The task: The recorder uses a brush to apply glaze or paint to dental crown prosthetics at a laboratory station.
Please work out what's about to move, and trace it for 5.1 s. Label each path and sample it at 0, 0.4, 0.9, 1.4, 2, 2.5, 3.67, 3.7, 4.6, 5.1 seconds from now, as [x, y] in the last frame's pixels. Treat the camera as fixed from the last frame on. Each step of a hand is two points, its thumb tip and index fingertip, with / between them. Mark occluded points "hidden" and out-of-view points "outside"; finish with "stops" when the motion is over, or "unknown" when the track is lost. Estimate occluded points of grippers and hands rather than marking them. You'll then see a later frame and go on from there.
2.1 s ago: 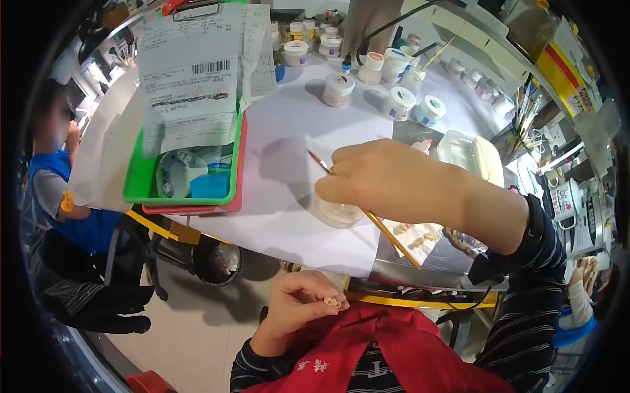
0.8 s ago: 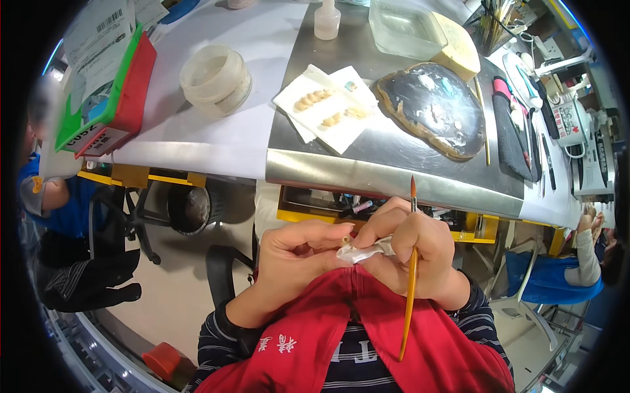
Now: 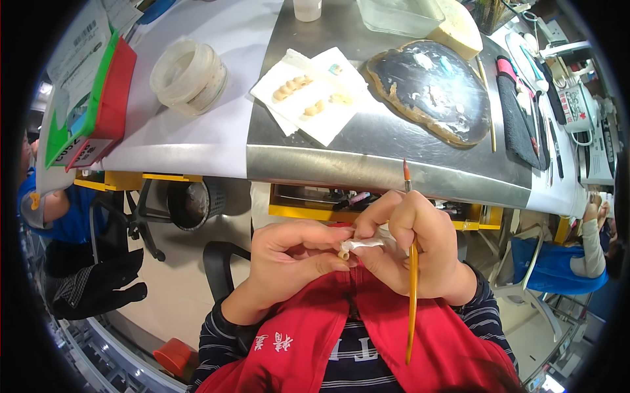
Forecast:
yellow-handled paintbrush: [413, 261] [429, 258] [422, 264] [430, 251] [418, 260] [424, 254] [422, 257] [422, 258] [436, 248] [423, 260]
crumpled white tissue: [366, 242] [380, 239] [373, 251] [376, 244] [373, 248] [372, 245] [372, 249] [372, 249] [381, 244] [369, 255]
left hand: [340, 264]/[345, 230] [338, 270]/[344, 231] [345, 270]/[350, 241] [344, 270]/[348, 239] [349, 266]/[349, 240] [347, 265]/[342, 237] [352, 265]/[349, 242] stops
right hand: [358, 245]/[401, 239] [370, 247]/[413, 229] [364, 260]/[404, 238] [369, 253]/[407, 224] [367, 257]/[400, 234] [367, 256]/[403, 227] [367, 257]/[402, 231] [367, 258]/[403, 231] [372, 252]/[414, 226] [373, 258]/[398, 250]

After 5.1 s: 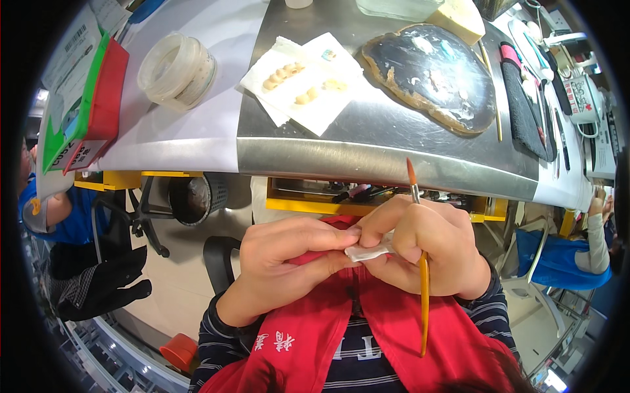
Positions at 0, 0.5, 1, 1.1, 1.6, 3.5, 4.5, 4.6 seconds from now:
yellow-handled paintbrush: [424, 257] [423, 257] [448, 240] [448, 241] [429, 257] [442, 253] [432, 260] [431, 258]
crumpled white tissue: [367, 252] [369, 259] [393, 235] [392, 233] [370, 248] [388, 241] [380, 252] [379, 253]
left hand: [347, 258]/[351, 235] [348, 268]/[351, 244] [342, 275]/[352, 238] [343, 275]/[353, 238] [348, 268]/[353, 236] [346, 268]/[354, 237] [347, 262]/[356, 235] [346, 262]/[355, 234]
right hand: [372, 255]/[398, 246] [375, 265]/[383, 251] [383, 239]/[433, 225] [384, 239]/[433, 225] [363, 246]/[411, 249] [378, 247]/[422, 243] [373, 256]/[405, 251] [376, 258]/[403, 251]

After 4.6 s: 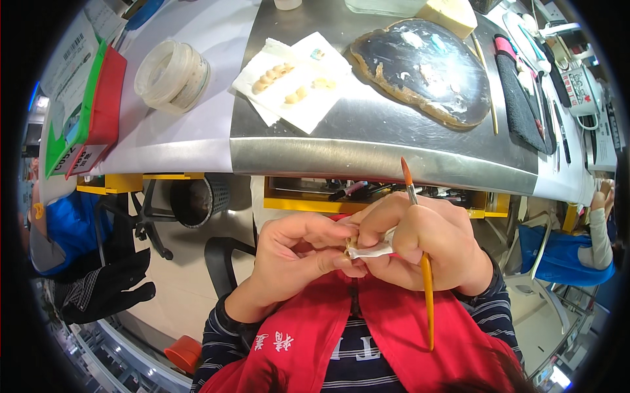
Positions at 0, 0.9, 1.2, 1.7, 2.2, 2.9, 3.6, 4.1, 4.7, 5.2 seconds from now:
yellow-handled paintbrush: [425, 254] [433, 249] [433, 249] [429, 251] [428, 251] [435, 244] [423, 254] [439, 250] [445, 257] [437, 251]
small dental crown bridge: [349, 247] [344, 243] [346, 245] [348, 245] [348, 249] [348, 245] [346, 244] [313, 228] [327, 236] [338, 241]
crumpled white tissue: [372, 250] [378, 242] [378, 240] [372, 239] [373, 243] [381, 236] [371, 235] [381, 244] [384, 252] [379, 241]
left hand: [340, 259]/[348, 231] [334, 258]/[344, 226] [337, 260]/[345, 226] [340, 260]/[348, 229] [338, 262]/[351, 233] [329, 260]/[352, 226] [336, 255]/[346, 224] [301, 246]/[318, 208] [319, 254]/[332, 215] [336, 254]/[328, 221]
right hand: [370, 254]/[396, 247] [365, 248]/[419, 238] [367, 244]/[412, 238] [362, 241]/[413, 243] [366, 240]/[413, 244] [372, 238]/[420, 228] [366, 229]/[410, 238] [374, 243]/[432, 239] [384, 243]/[432, 247] [378, 229]/[427, 232]

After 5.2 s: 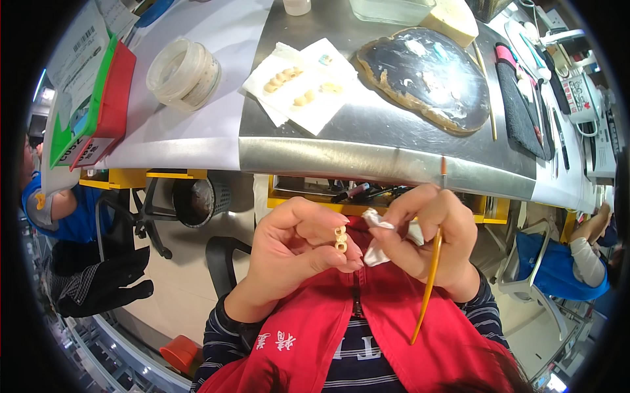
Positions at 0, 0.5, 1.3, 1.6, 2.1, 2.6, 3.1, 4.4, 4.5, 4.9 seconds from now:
yellow-handled paintbrush: [436, 251] [439, 253] [451, 237] [474, 232] [451, 257] [421, 259] [441, 246] outside [494, 4] [536, 132]
small dental crown bridge: [341, 239] [351, 239] [336, 237] [307, 240] [326, 237] [347, 243] [364, 246] [345, 230] [341, 226] [334, 215]
crumpled white tissue: [380, 241] [366, 241] [368, 229] [377, 222] [363, 214] [356, 258] [356, 230] [366, 228] [364, 226] [364, 218]
left hand: [339, 252]/[332, 220] [353, 256]/[348, 222] [340, 256]/[343, 220] [311, 251]/[304, 230] [336, 259]/[328, 229] [343, 255]/[346, 233] [342, 236]/[349, 195] [339, 238]/[342, 214] [333, 237]/[333, 214] [332, 229]/[320, 207]
right hand: [380, 228]/[426, 232] [373, 248]/[420, 235] [383, 217]/[424, 205] [421, 203]/[453, 191] [408, 244]/[449, 226] [379, 247]/[415, 252] [381, 252]/[415, 243] outside [451, 6]/[447, 2] [495, 105]/[494, 87]

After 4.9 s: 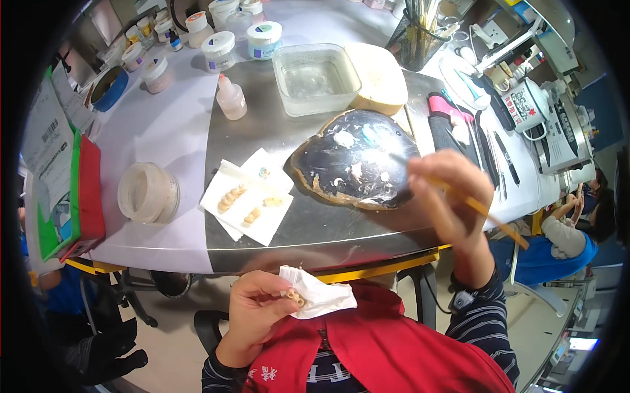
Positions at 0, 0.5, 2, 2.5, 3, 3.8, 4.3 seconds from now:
yellow-handled paintbrush: [463, 196] [424, 215] [385, 317] [357, 345] [351, 347] stops
crumpled white tissue: [319, 295] [324, 294] [295, 277] [292, 277] [288, 286] [292, 278] [292, 277]
left hand: [295, 307]/[282, 292] [300, 307]/[296, 289] [294, 311]/[273, 294] [296, 312]/[276, 301] [296, 316]/[277, 304] [287, 310]/[262, 292] [285, 310]/[264, 293]
right hand: [421, 180]/[417, 166] [401, 201]/[390, 193] [374, 318]/[358, 312] [333, 329]/[320, 335] [327, 330]/[321, 341] [327, 327]/[312, 328] [325, 325]/[310, 325]

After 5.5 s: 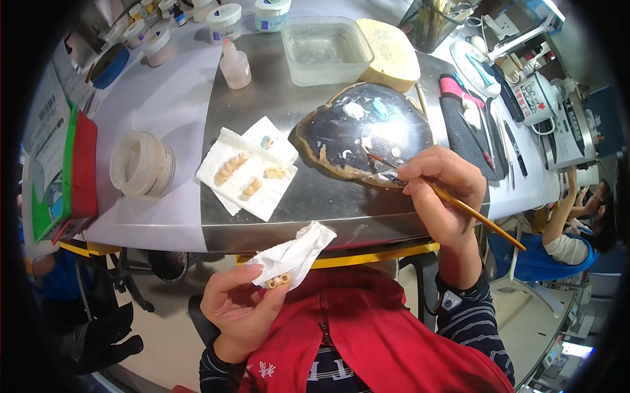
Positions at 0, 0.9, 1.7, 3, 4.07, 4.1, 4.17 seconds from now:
yellow-handled paintbrush: [445, 195] [370, 330] [457, 135] [359, 332] stops
small dental crown bridge: [278, 281] [287, 281] [287, 286] [291, 285] [297, 283] stops
left hand: [282, 288]/[252, 268] [287, 290]/[262, 264] [287, 290]/[261, 266] [286, 287]/[263, 264] [287, 289]/[268, 271] stops
right hand: [419, 181]/[408, 175] [332, 321]/[329, 313] [409, 102]/[404, 84] [336, 307]/[320, 311] [339, 302]/[322, 306] stops

